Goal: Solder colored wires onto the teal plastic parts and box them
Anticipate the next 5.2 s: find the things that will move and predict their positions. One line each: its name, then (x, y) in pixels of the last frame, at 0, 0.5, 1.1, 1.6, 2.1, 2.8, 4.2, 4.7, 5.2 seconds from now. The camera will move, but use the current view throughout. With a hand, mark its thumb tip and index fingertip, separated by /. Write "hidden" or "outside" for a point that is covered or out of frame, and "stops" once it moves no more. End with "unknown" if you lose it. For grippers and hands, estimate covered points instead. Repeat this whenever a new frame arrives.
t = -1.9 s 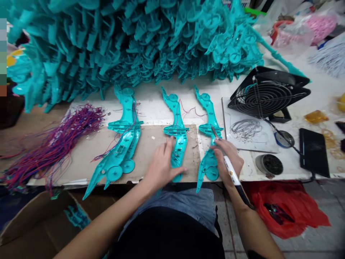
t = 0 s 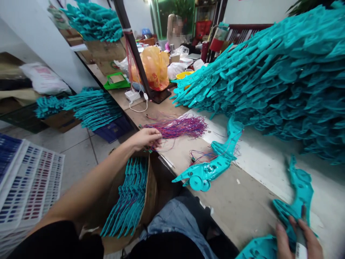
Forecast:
white soldering iron: hidden (301, 252) outside outside outside outside outside outside outside
teal plastic bow part: hidden (293, 218) (296, 227) (305, 243) (302, 248) stops
red and blue wire lead: (159, 137) (175, 126) (212, 66) (206, 86) outside (300, 241) (316, 245) (313, 242) (301, 231)
left hand: (163, 135)/(161, 138) (181, 118)/(177, 118) (228, 56)/(229, 60) (215, 77)/(213, 81) outside (284, 232)/(278, 241) outside outside (282, 258)/(276, 257)

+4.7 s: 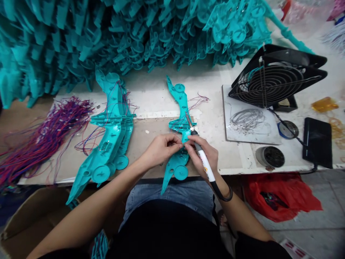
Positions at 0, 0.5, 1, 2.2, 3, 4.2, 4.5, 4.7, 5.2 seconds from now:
white soldering iron: (204, 160) (229, 191) (223, 192) (279, 188) hidden (219, 208) (221, 209) (227, 204) (226, 186)
left hand: (182, 145)/(182, 147) (185, 146)/(183, 148) (183, 147)/(182, 148) (187, 148)/(184, 148) (179, 150)/(178, 153) (178, 152)/(178, 154) (178, 152)/(178, 154) (178, 152)/(178, 154) (174, 151)/(176, 148)
right hand: (189, 146)/(189, 135) (209, 169)/(204, 165) (204, 171)/(200, 165) (262, 161)/(259, 154) unknown

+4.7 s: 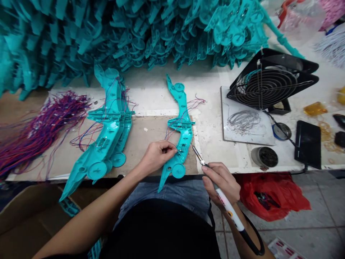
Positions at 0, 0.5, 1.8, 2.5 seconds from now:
white soldering iron: (224, 200) (223, 183) (217, 166) (152, 148)
teal plastic bow part: (184, 128) (184, 128) (171, 124) (99, 114)
red and blue wire lead: (181, 117) (181, 116) (174, 112) (103, 94)
left hand: (176, 150)/(176, 152) (172, 149)/(175, 146) (166, 162)/(164, 136) (77, 120)/(77, 113)
right hand: (205, 175)/(202, 166) (209, 166)/(209, 154) (202, 147)/(211, 134) (132, 137)/(147, 122)

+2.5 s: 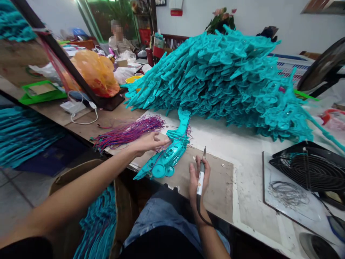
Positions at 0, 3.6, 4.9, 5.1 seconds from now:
white soldering iron: (201, 180) (279, 137) (271, 40) (246, 42)
left hand: (170, 142)/(164, 136) (135, 113)/(135, 99) unknown
right hand: (192, 165)/(202, 159) (271, 116)/(273, 112) (256, 35)/(265, 25) (240, 37)/(253, 27)

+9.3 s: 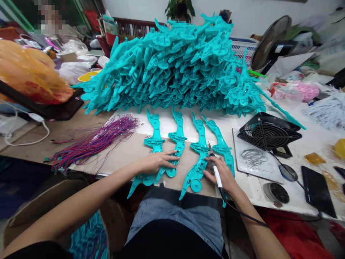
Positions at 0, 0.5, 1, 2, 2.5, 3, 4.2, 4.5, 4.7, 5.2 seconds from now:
white soldering iron: (217, 173) (221, 163) (207, 150) (206, 156) (217, 155) (177, 124) (153, 119) (146, 128) (149, 128) (166, 112)
teal plastic bow part: (156, 146) (159, 136) (158, 128) (161, 137) stops
teal plastic bow part: (202, 150) (194, 142) stops
red and blue wire lead: hidden hidden hidden (103, 79) (119, 69) (149, 94) (134, 128) (132, 128) (133, 126) (132, 111)
left hand: (162, 164)/(178, 170) (162, 155)/(158, 141) (156, 144)/(149, 131) (109, 82)/(113, 91) (108, 70)/(118, 79) (141, 87)/(145, 97) (134, 128)/(135, 132) (134, 127)/(134, 132) (130, 128)/(132, 132) (117, 112)/(119, 113)
right hand: (204, 169)/(205, 159) (211, 156)/(215, 148) (194, 146)/(201, 138) (196, 151)/(200, 143) (204, 145)/(210, 137) (156, 124)/(168, 109) (137, 118)/(144, 109) (134, 127)/(135, 118) (139, 123)/(138, 116) (151, 108)/(154, 99)

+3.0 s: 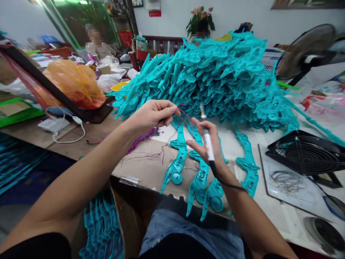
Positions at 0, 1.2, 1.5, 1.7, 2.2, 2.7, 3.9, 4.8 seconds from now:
white soldering iron: (208, 144) (178, 133) (171, 141) (173, 141) (193, 128) (203, 142) (324, 242) (312, 236)
red and blue wire lead: (183, 113) (159, 140) (157, 140) (158, 138) (161, 125) (165, 129) (178, 152) (180, 150)
left hand: (177, 107)/(179, 115) (159, 140)/(159, 143) (159, 139)/(158, 143) (154, 140)/(155, 143) (149, 126)/(149, 126) (151, 123)/(151, 127) (180, 163)/(176, 167) (179, 167)/(175, 166)
right hand: (187, 142)/(198, 127) (163, 131)/(170, 123) (159, 140)/(161, 130) (164, 136)/(164, 129) (178, 123)/(181, 114) (183, 144)/(188, 136) (294, 201)/(290, 197) (293, 201)/(288, 198)

